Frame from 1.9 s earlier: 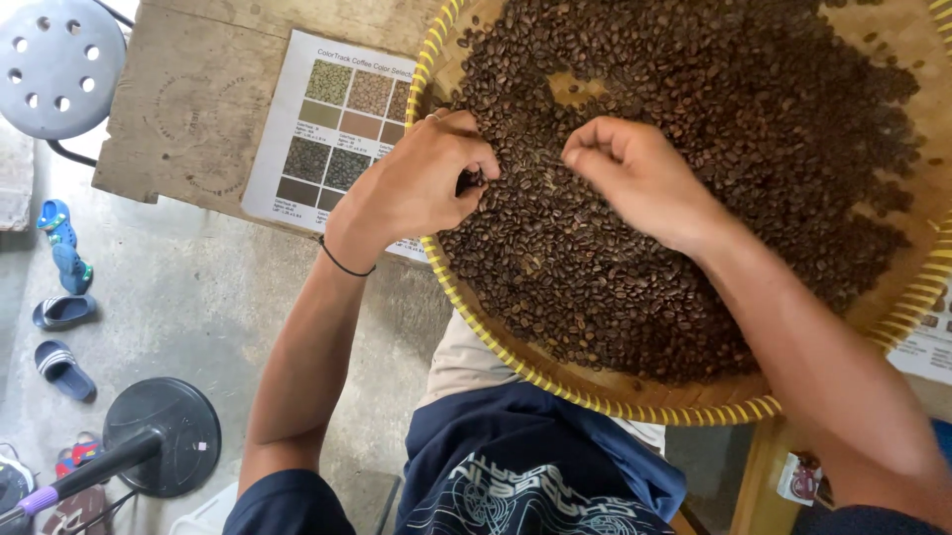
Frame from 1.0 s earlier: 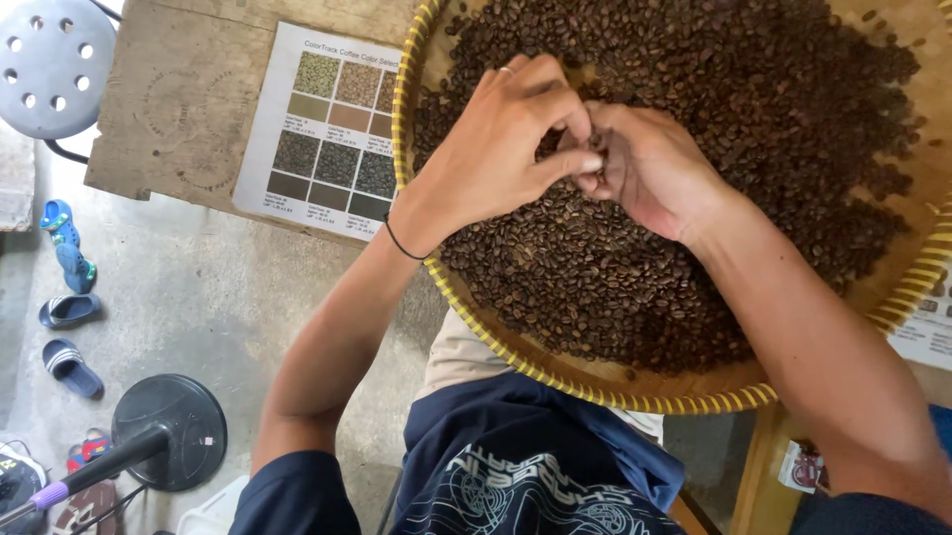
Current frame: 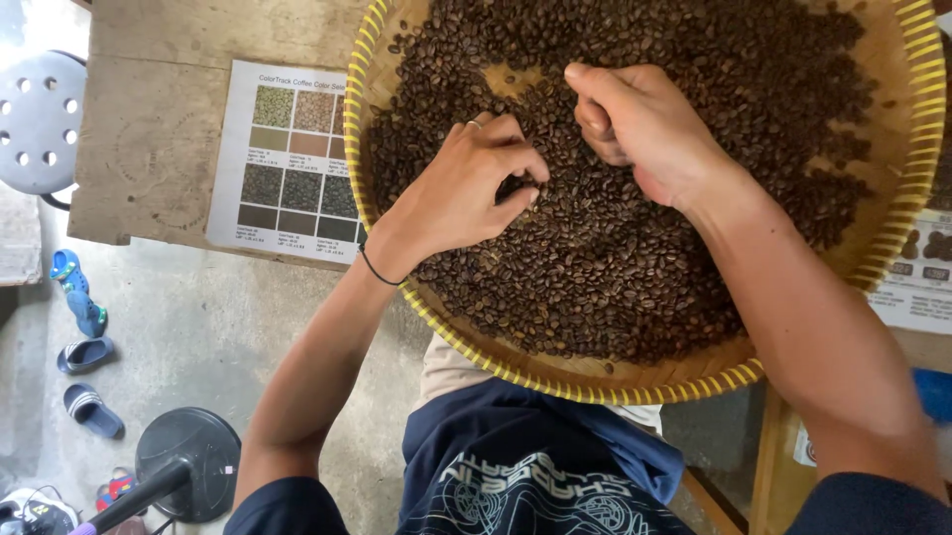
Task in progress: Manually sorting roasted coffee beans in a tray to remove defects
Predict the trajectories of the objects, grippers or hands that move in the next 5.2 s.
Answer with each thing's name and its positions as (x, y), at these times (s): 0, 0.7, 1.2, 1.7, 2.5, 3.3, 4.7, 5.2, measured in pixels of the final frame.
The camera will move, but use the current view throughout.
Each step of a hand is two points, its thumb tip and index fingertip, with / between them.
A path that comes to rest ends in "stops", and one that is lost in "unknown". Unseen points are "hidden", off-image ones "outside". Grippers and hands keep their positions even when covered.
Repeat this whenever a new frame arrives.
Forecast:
pile of roasted coffee beans: (610, 171) (609, 173) (620, 166) (611, 178) (642, 176) (628, 170) (623, 158) (616, 164)
left hand: (536, 191)/(539, 186) (527, 218)/(528, 209) (541, 177)/(536, 175) outside (644, 52)/outside (606, 74)/(618, 11) (552, 23)/outside (549, 18)/outside
right hand: (570, 70)/(606, 128) (563, 79)/(602, 136) (561, 95)/(559, 137) outside/(616, 32) outside (757, 100)/(800, 43) (601, 158)/(568, 144) (667, 73)/(641, 54)

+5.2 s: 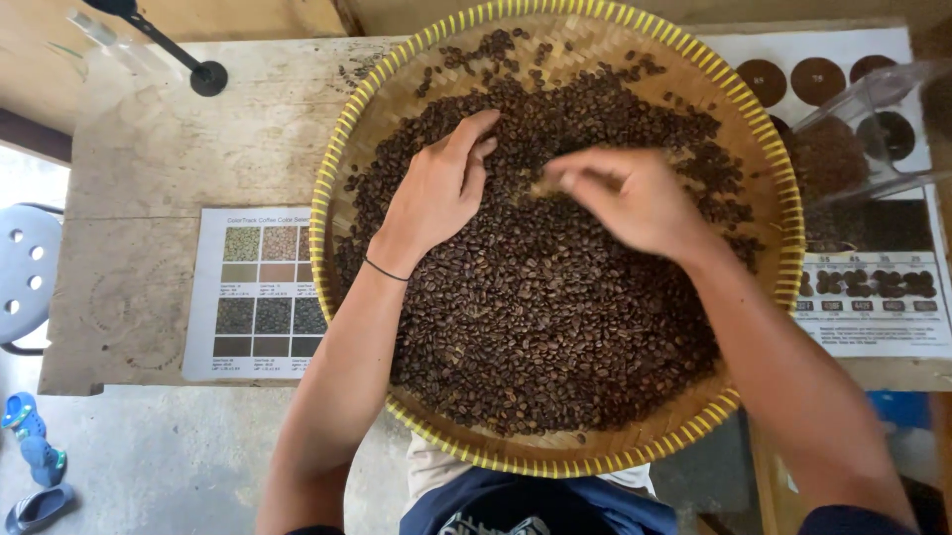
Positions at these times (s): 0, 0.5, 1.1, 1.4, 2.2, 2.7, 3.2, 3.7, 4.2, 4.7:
pile of roasted coffee beans: (543, 267) (538, 274) (540, 278) (545, 279) (540, 272) (540, 285) (542, 294) (548, 294) (549, 298) (556, 297)
left hand: (470, 158)/(496, 117) (469, 135)/(439, 86) (486, 142)/(503, 110) (490, 146)/(505, 118) (447, 131)/(450, 104) (470, 145)/(471, 101) (500, 169)/(529, 152) (508, 164)/(537, 166) (515, 164)/(547, 179) (516, 155)/(553, 181)
right hand: (570, 189)/(547, 177) (538, 134)/(543, 82) (528, 186)/(514, 174) (560, 184)/(538, 181) (547, 98)/(523, 62) (505, 153)/(486, 133) (543, 199)/(534, 177) (569, 159)/(550, 174) (571, 171)/(548, 188) (580, 192)/(539, 205)

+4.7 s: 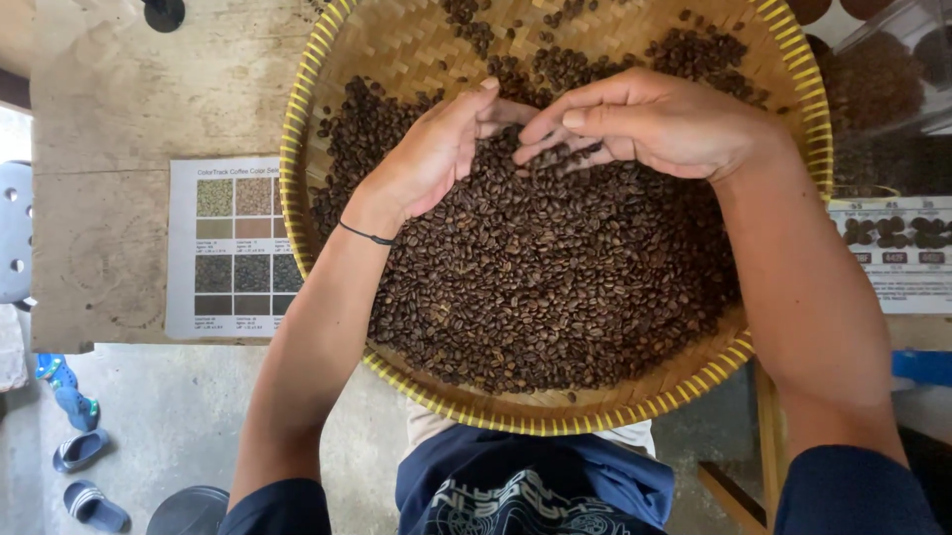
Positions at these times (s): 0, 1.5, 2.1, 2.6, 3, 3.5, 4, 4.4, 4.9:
pile of roasted coffee beans: (538, 250) (536, 241) (537, 239) stops
left hand: (493, 84)/(540, 116) (562, 171)/(572, 156) (523, 104)/(550, 88) (548, 121)/(555, 120) (510, 89)/(518, 96) (486, 71)/(498, 78) (466, 56)/(485, 67) (463, 61)/(479, 70) (469, 59)/(487, 77)
right hand: (566, 126)/(521, 144) (595, 159)/(575, 148) (583, 89)/(568, 89) (553, 116)/(567, 106) (581, 111)/(579, 102) (579, 135)/(577, 126) (575, 132)/(568, 119) (584, 92)/(583, 91) (564, 111)/(562, 101)

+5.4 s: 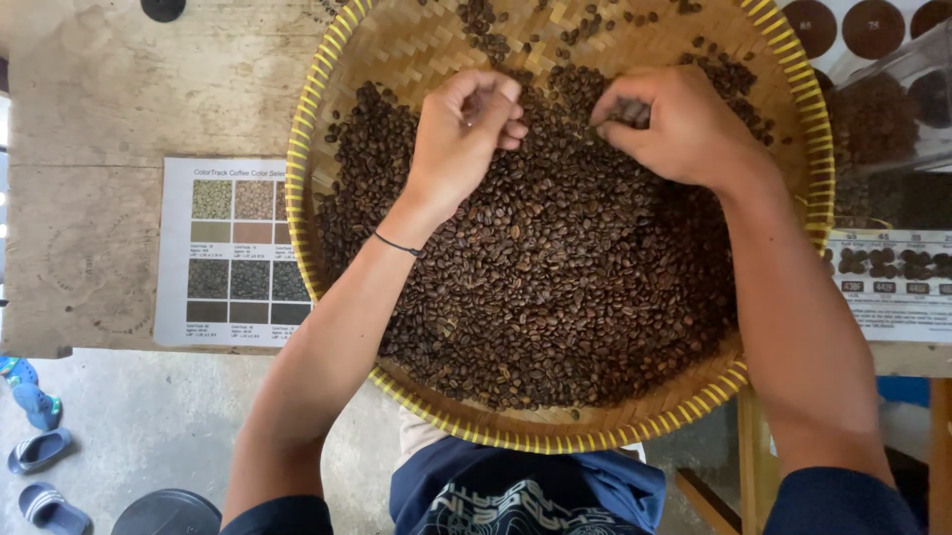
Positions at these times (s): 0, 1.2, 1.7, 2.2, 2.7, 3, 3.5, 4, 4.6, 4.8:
small handful of defective coffee beans: hidden hidden (489, 143) (489, 144) (489, 146) (489, 147) (450, 140) (443, 117) (440, 123) (449, 128)
left hand: (508, 99)/(521, 96) (525, 110)/(545, 103) (483, 90)/(510, 108) (466, 88)/(494, 89) (467, 82)/(491, 92) (494, 97)/(518, 118) (454, 68)/(472, 97) (417, 64)/(465, 69) (419, 62)/(471, 73) (426, 61)/(482, 81)
right hand: (603, 130)/(596, 125) (568, 107)/(568, 97) (532, 132)/(517, 115) (537, 195)/(520, 179) (512, 252)/(505, 231) (523, 169)/(521, 157) (528, 214)/(493, 223) (531, 154)/(498, 119) (578, 96)/(571, 90) (557, 134)/(544, 74)

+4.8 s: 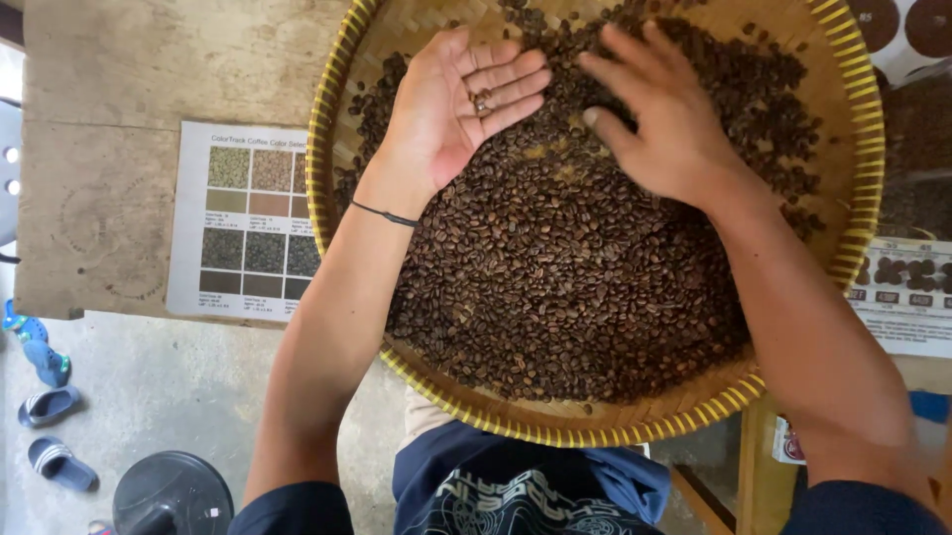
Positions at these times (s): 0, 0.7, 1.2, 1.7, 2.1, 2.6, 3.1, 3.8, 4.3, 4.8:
left hand: (464, 29)/(520, 54) (517, 180)/(525, 170) (493, 179)/(516, 175) (515, 190)/(530, 187) (517, 194)/(529, 184) (524, 171)/(523, 177) (520, 77)/(493, 109) (479, 85)/(504, 99) (462, 103)/(462, 110) (428, 166)/(444, 161)
right hand: (593, 116)/(584, 51) (572, 138)/(558, 134) (588, 179)/(580, 177) (565, 189)/(546, 177) (566, 189)/(546, 173) (556, 212)/(537, 203) (558, 220)/(542, 216) (541, 204)/(515, 190) (564, 160)/(565, 153) (586, 135)/(593, 133)

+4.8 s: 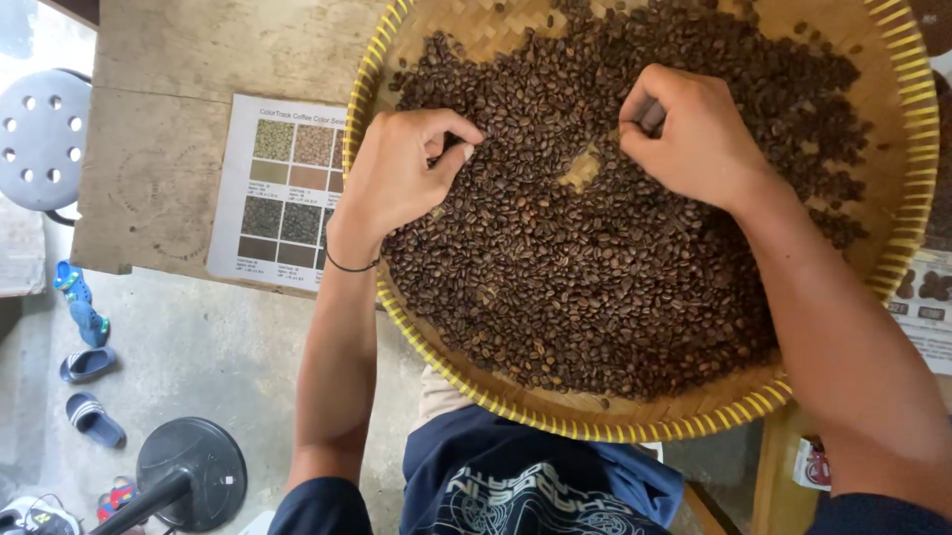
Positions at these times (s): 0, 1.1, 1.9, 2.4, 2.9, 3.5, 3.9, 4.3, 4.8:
left hand: (464, 149)/(480, 145) (471, 75)/(476, 110) (555, 17)/(578, 53) (560, 103)/(568, 101) (559, 136)/(567, 123) (565, 123)/(572, 129) (573, 55)/(543, 90) (559, 34)/(547, 69) (567, 54)/(564, 72)
right hand: (623, 129)/(629, 128) (660, 64)/(644, 61) (661, 107)/(656, 63) (635, 139)/(613, 136) (640, 119)/(628, 114) (636, 122)/(627, 116) (589, 175)/(580, 153) (582, 173)/(565, 172) (565, 191)/(557, 190)

